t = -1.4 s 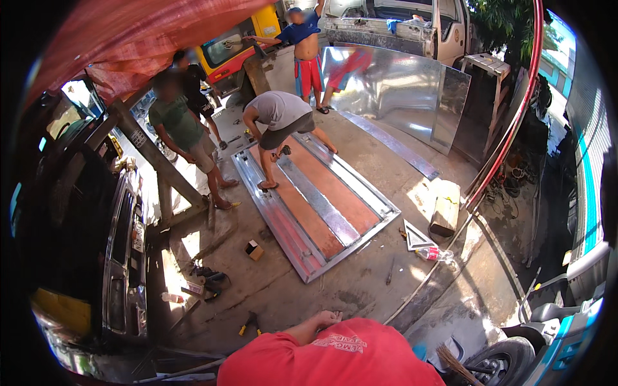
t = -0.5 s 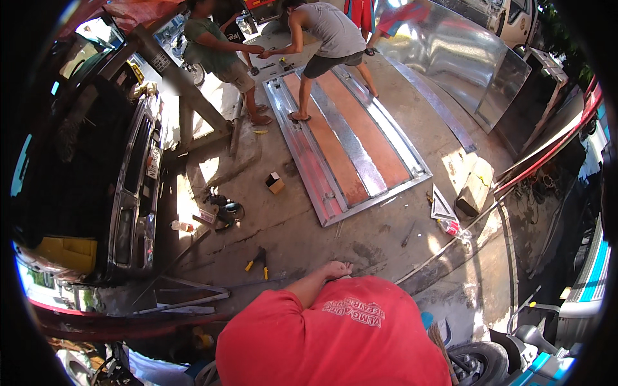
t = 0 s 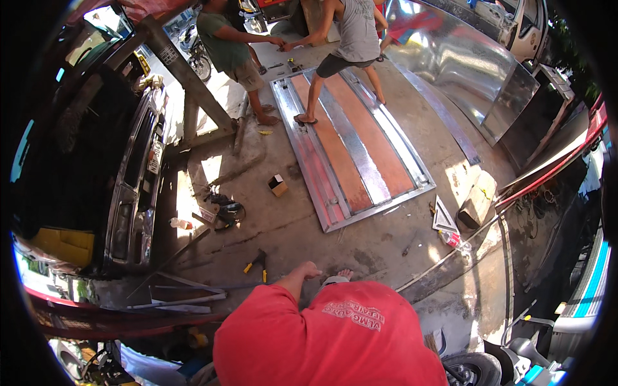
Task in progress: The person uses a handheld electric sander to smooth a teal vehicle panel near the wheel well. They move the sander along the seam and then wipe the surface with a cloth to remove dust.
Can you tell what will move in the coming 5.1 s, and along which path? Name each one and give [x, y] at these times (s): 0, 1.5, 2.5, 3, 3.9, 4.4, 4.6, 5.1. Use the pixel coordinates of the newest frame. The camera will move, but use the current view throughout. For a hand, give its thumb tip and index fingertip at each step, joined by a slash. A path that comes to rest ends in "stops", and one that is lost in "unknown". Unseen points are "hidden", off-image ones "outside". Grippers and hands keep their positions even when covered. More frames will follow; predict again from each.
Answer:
teal electric sander: hidden [425, 324] [381, 259] [378, 265] [477, 281] [480, 259] [477, 255] [485, 262]
gray sandpaper sheet: hidden hidden hidden hidden [471, 327] [478, 306] [474, 303] [483, 320]
left hand: [323, 273]/[314, 275] [384, 299]/[382, 284] [385, 273]/[385, 274] [383, 274]/[383, 274] [467, 293]/[468, 281] [472, 266]/[478, 255] [468, 263]/[477, 251] [475, 271]/[484, 255]
right hand: [409, 315]/[407, 316] [417, 334]/[414, 334] [377, 292]/[382, 292] [418, 324]/[413, 336] [491, 296]/[482, 292] [492, 272]/[484, 274] [490, 270]/[481, 273] [496, 293]/[490, 292]

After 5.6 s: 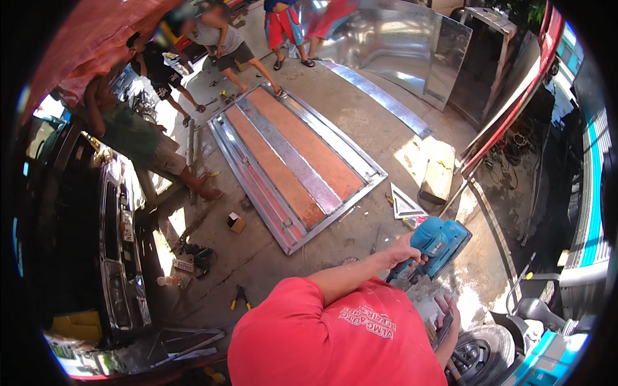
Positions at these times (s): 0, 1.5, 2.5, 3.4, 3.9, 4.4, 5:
teal electric sander: [435, 247] [492, 255] [563, 311] [579, 321] hidden hidden hidden
gray sandpaper sheet: [443, 330] [482, 335] [549, 305] [579, 295] [580, 299] stops
left hand: [418, 258]/[429, 243] [490, 251]/[488, 257] [559, 300]/[559, 307] [573, 311]/[578, 319] unknown
right hand: [455, 299]/[447, 297] [503, 313]/[500, 311] [558, 308]/[554, 313] unknown

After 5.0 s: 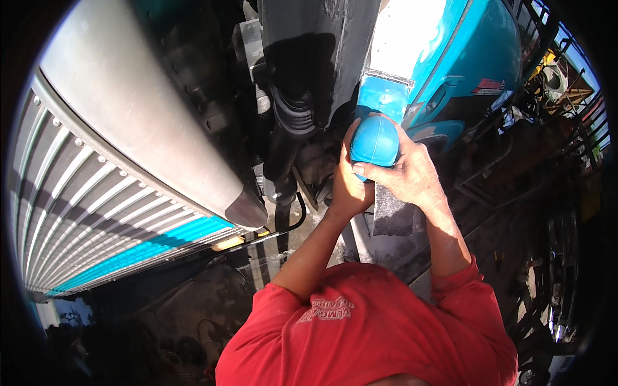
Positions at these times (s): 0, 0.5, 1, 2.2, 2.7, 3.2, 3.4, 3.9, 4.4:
teal electric sander: [378, 125] [372, 138] [403, 86] [413, 94] [394, 121] [443, 47] [445, 50] [394, 118] [402, 96]
gray sandpaper sheet: [393, 212] [387, 217] [430, 188] [436, 185] [419, 200] [482, 146] [486, 145] [416, 196] [427, 187]
left hand: [383, 165]/[355, 121] [376, 172]/[353, 130] [417, 140]/[372, 79] [411, 140]/[378, 82] [400, 159]/[367, 111] [440, 104]/[401, 26] [448, 107]/[403, 29] [391, 160]/[366, 107] [398, 147]/[371, 85]
right hand: [359, 170]/[376, 119] [355, 176]/[370, 128] [382, 137]/[394, 81] [397, 142]/[402, 82] [379, 167]/[386, 109] [437, 85]/[433, 46] [448, 82]/[441, 44] [380, 164]/[386, 105] [383, 146]/[387, 85]

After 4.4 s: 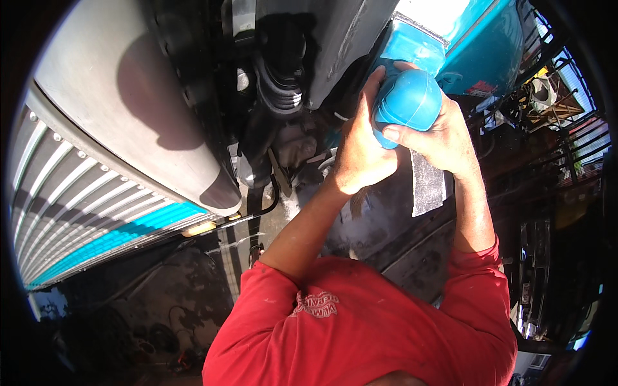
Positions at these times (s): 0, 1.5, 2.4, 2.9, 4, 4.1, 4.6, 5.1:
teal electric sander: [409, 85] [398, 103] [424, 85] [382, 125] [478, 31] [480, 29] [413, 90] [374, 128]
gray sandpaper sheet: [427, 183] [418, 188] [446, 176] [400, 199] [525, 138] [529, 135] [443, 181] [399, 198]
left hand: [395, 138]/[376, 69] [384, 149]/[366, 86] [419, 140]/[392, 63] [381, 159]/[356, 108] [474, 95]/[435, 1] [472, 91]/outside [405, 141]/[376, 71] [377, 165]/[349, 114]
right hand: [385, 135]/[394, 71] [376, 151]/[385, 86] [414, 128]/[420, 60] [364, 168]/[373, 110] [475, 67]/[460, 26] [483, 64]/[465, 24] [395, 142]/[397, 72] [363, 172]/[364, 116]

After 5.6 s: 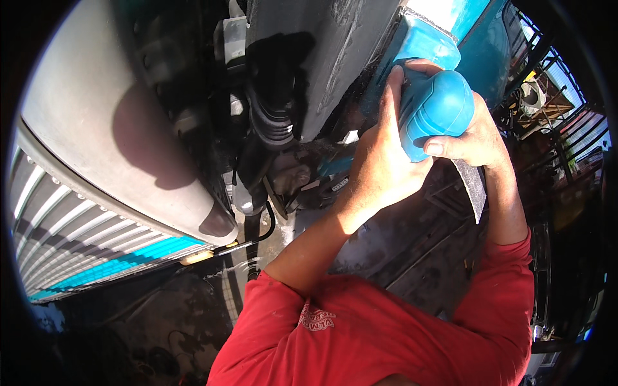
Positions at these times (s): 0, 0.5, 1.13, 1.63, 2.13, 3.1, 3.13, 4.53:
teal electric sander: [432, 89] [465, 70] [382, 155] [442, 90] [435, 85] [462, 66] [462, 68] [445, 92]
gray sandpaper sheet: [472, 187] [502, 163] [417, 213] [483, 173] [487, 166] [511, 153] [509, 154] [487, 169]
left hand: [426, 147]/[388, 66] [461, 130]/[420, 42] [386, 184]/[356, 139] [441, 142]/[403, 67] [441, 137]/[393, 68] [461, 122]/[421, 40] [459, 124]/[420, 41] [441, 141]/[398, 66]
right hand: [421, 149]/[414, 69] [477, 114]/[454, 47] [380, 196]/[370, 142] [441, 148]/[423, 75] [446, 136]/[424, 75] [467, 116]/[445, 48] [466, 117]/[443, 48] [454, 146]/[423, 70]

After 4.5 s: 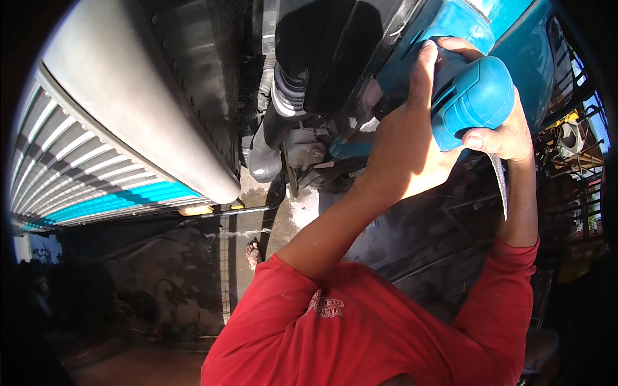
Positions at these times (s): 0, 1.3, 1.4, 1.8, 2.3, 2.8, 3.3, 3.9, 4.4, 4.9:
teal electric sander: [465, 85] [474, 53] [482, 44] [455, 70] [407, 115] [371, 141] [434, 100] [385, 144] [421, 99] [467, 47]
gray sandpaper sheet: [499, 183] [517, 185] [528, 182] [493, 194] [434, 212] [389, 223] [459, 205] [405, 219] [451, 207] [520, 183]
left hand: [456, 141]/[416, 47] [464, 128]/[429, 17] [475, 123]/[437, 4] [442, 137]/[418, 37] [403, 169]/[377, 90] [374, 184]/[353, 121] [422, 158]/[401, 72] [384, 181]/[365, 119] [410, 154]/[384, 72] [453, 117]/[431, 8]
right hand: [464, 145]/[446, 59] [454, 106]/[448, 51] [466, 94]/[457, 48] [434, 119]/[434, 46] [383, 166]/[388, 93] [351, 185]/[357, 124] [421, 151]/[428, 71] [369, 187]/[375, 123] [397, 156]/[397, 78] [452, 104]/[443, 52]

